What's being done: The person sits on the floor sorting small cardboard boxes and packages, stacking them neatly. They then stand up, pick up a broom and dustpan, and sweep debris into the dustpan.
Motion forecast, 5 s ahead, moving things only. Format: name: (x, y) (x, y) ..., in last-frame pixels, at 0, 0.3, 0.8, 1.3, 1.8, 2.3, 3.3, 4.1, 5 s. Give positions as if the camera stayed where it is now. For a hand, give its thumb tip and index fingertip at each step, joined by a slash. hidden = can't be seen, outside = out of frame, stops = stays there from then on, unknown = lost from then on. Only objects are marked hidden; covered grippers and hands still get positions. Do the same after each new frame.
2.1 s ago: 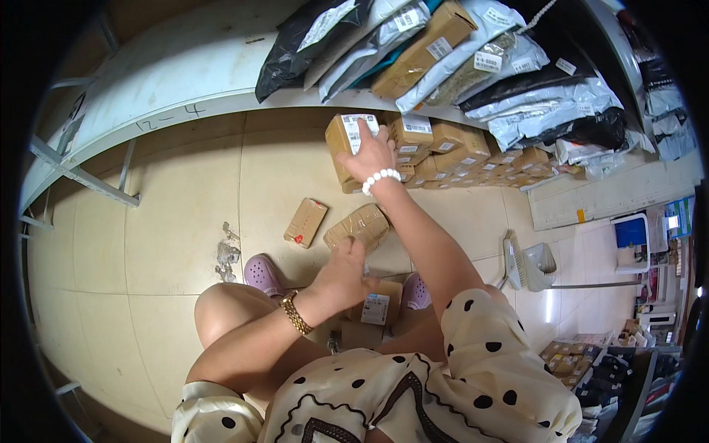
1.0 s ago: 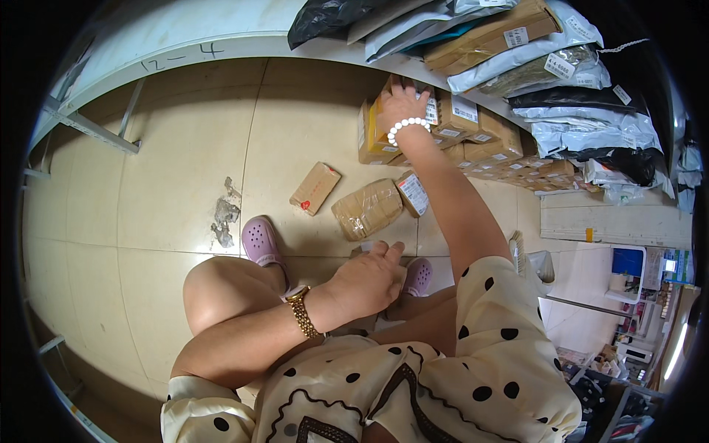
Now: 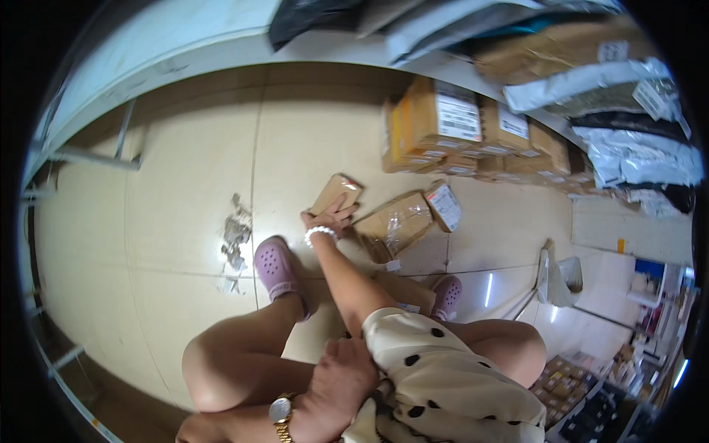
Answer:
small box with red sticker and blue-marked label: (337, 196) (324, 199) (468, 244) (552, 284) (518, 305) (583, 234) (583, 197) (572, 175) (569, 155)
left hand: (363, 365)/(360, 361) (366, 365)/(365, 353) (365, 260)/(346, 223) (458, 299)/(454, 230) (458, 313)/(510, 287) (486, 264)/(525, 228) (519, 170)/(545, 149) (523, 183)/(546, 153) (518, 214)/(551, 196)
right hand: (309, 214)/(350, 192) (335, 203)/(328, 196) (497, 247)/(461, 215) (504, 308)/(565, 267) (536, 297)/(523, 256) (586, 245)/(575, 229) (593, 203)/(580, 196) (577, 181)/(575, 188) (515, 202)/(515, 207)

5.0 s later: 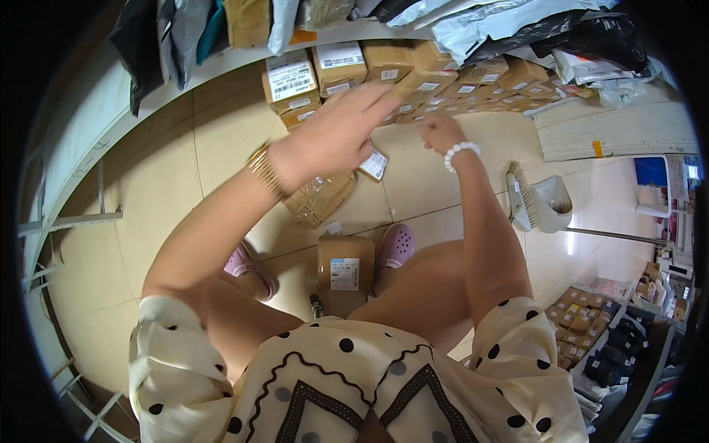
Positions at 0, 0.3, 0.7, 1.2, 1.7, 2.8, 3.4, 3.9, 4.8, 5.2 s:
small box with red-striped white label: (372, 164) (372, 164) (372, 164) (373, 160) (328, 187) (211, 179) (270, 178) (261, 102) (293, 68) (277, 77)
left hand: (367, 134)/(396, 101) (278, 302)/(291, 281) (268, 289)/(276, 268) (255, 262)/(256, 243) (244, 218)/(244, 190) (240, 187)/(217, 137) (262, 184)/(259, 158) (247, 105)/(242, 95) (265, 64)/(272, 66) (249, 83)/(255, 78)
right hand: (412, 129)/(420, 135) (392, 181)/(396, 164) (372, 181)/(383, 144) (379, 166)/(388, 164) (366, 178)/(338, 173) (325, 146)/(305, 150) (304, 174)/(298, 146) (322, 174)/(322, 161) (325, 179)/(328, 174) (323, 193)/(327, 188)

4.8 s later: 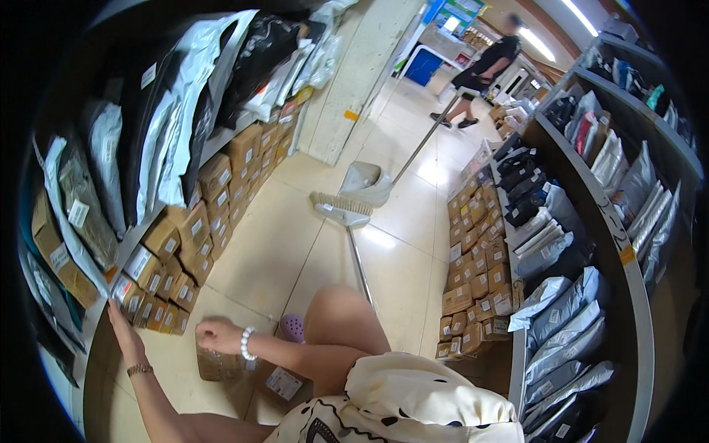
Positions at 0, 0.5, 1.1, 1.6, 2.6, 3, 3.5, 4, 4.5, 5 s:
tape-wrapped cardboard box: (218, 359) (218, 359) (218, 359) (218, 359) (218, 359) (218, 359) (218, 359) (225, 349) (245, 326) (245, 326)
broom with gray head and metal handle: (353, 246) (353, 246) (353, 246) (353, 246) (353, 246) (353, 246) (353, 246) (359, 257) (335, 288) (297, 358)
left hand: (109, 301)/(114, 297) (111, 321)/(112, 314) (138, 363)/(126, 345) (151, 407)/(132, 387) (130, 432)/(116, 421) (129, 432)/(117, 420) (189, 421)/(171, 408) (234, 367)/(210, 365) (309, 345)/(298, 327) (358, 346)/(358, 330)
right hand: (200, 343)/(200, 338) (209, 351)/(209, 346) (235, 364)/(234, 357) (249, 341)/(249, 334) (230, 352)/(234, 351) (263, 316)/(266, 308) (378, 326)/(379, 321) (402, 303)/(402, 289) (438, 328)/(435, 329) (451, 316)/(448, 318)

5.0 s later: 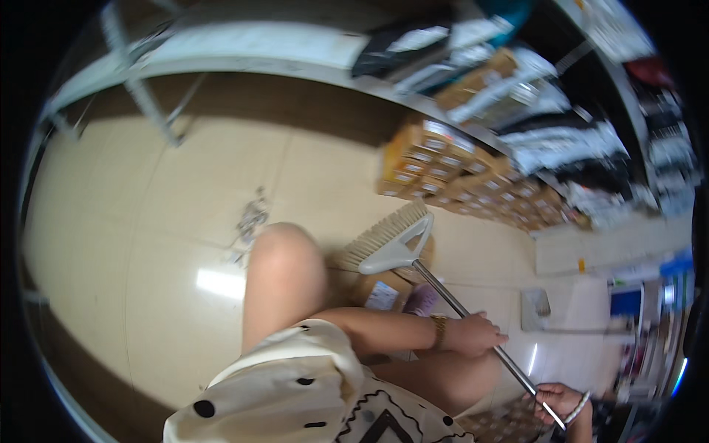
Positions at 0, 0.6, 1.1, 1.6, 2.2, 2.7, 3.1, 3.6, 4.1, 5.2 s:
broom with gray head and metal handle: (452, 301) (301, 238) (311, 253) (416, 277) (287, 240) (399, 254) (483, 298) (445, 266) (411, 217) (524, 295)
left hand: (483, 345)/(495, 339) (295, 243)/(296, 241) (302, 251)/(302, 246) (433, 292)/(436, 290) (269, 250)/(272, 246) (392, 257)/(393, 252) (481, 298)/(483, 298) (433, 266)/(436, 262) (398, 212)/(399, 208) (509, 293)/(509, 292)
right hand: (536, 395)/(527, 398) (476, 306)/(474, 287) (434, 331)/(430, 311) (547, 412)/(555, 386) (552, 278)/(551, 267) (626, 314)/(613, 324) (639, 365)/(628, 378) (631, 366)/(619, 374) (522, 304)/(517, 311) (618, 351)/(613, 358)

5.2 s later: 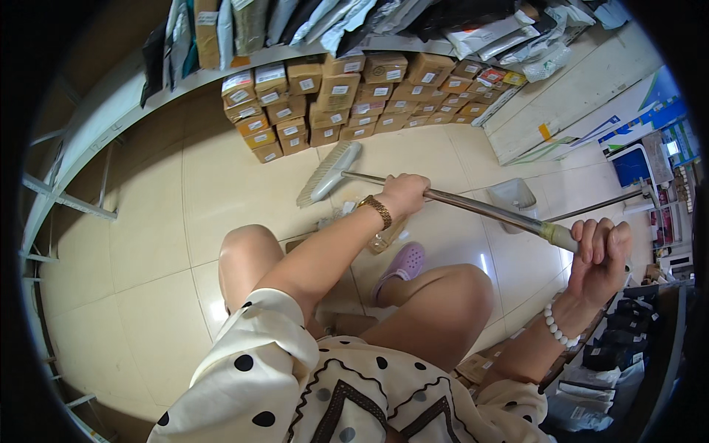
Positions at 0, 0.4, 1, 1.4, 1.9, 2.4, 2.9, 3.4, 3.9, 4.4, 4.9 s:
wide square cardboard box with labels: (298, 243) (298, 243) (298, 243) (298, 243) (329, 254) (329, 244) (293, 211) (233, 187) (223, 159) (233, 147) (234, 142)
broom with gray head and metal handle: (427, 193) (479, 186) (465, 204) (281, 188) (181, 207) (165, 229) (148, 230) (135, 229) (139, 221) stops
left hand: (421, 198)/(422, 197) (470, 194)/(474, 195) (475, 217)/(478, 215) (268, 190)/(274, 182) (188, 175)/(187, 178) (162, 181)/(163, 181) (140, 193)/(142, 195) (127, 212)/(128, 208) (127, 213)/(127, 209) (125, 218)/(123, 213) (127, 219)/(125, 214)
right hand: (616, 232)/(612, 250) (620, 237)/(616, 256) (666, 297)/(657, 308) (495, 151)/(472, 139) (332, 283)/(328, 237) (337, 238)/(341, 219) (306, 197)/(303, 209) (243, 194)/(239, 175) (225, 182)/(220, 182) (228, 172)/(221, 171) (228, 168)/(221, 168)

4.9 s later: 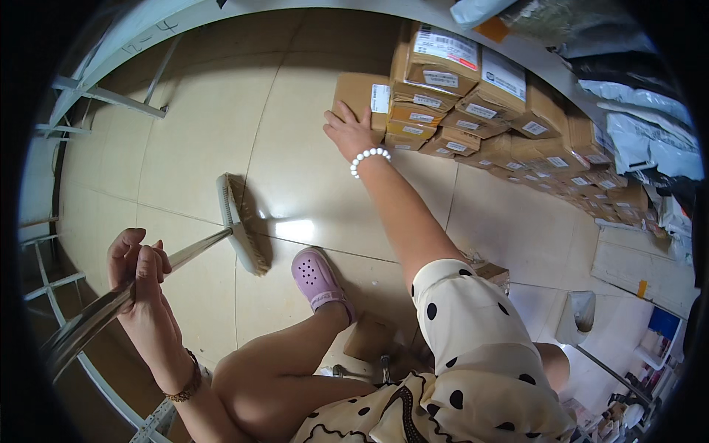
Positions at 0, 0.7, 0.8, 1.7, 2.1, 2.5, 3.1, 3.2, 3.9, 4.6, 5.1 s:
tape-wrapped cardboard box: (489, 274) (477, 287) (477, 287) (424, 258) (364, 240) (281, 133) (336, 94) (337, 91) (340, 129) stops
broom with gray head and metal handle: (175, 259) (213, 232) (217, 225) (209, 241) (194, 259) (176, 261) (167, 260) (166, 261) (183, 282) (202, 270) (194, 251)
flat brown box with white label and red tag: (370, 338) (370, 338) (370, 338) (370, 338) (370, 338) (370, 338) (370, 338) (370, 338) (370, 338) (398, 308) (421, 276)
left hand: (146, 251)/(143, 231) (208, 183)/(212, 170) (217, 178)/(220, 166) (198, 189)/(203, 172) (179, 205)/(184, 189) (164, 218)/(168, 204) (161, 230)/(161, 213) (161, 230)/(161, 213) (138, 227)/(139, 217) (166, 209)/(168, 201) (178, 197)/(182, 180)
right hand: (337, 133)/(327, 126) (464, 290)/(494, 293) (467, 281)/(499, 299) (447, 263)/(440, 250) (394, 229)/(378, 224) (309, 111)/(325, 101) (321, 136)/(311, 100) (326, 131)/(316, 98) (383, 306)/(382, 288) (413, 316)/(403, 295) (461, 256)/(408, 244)

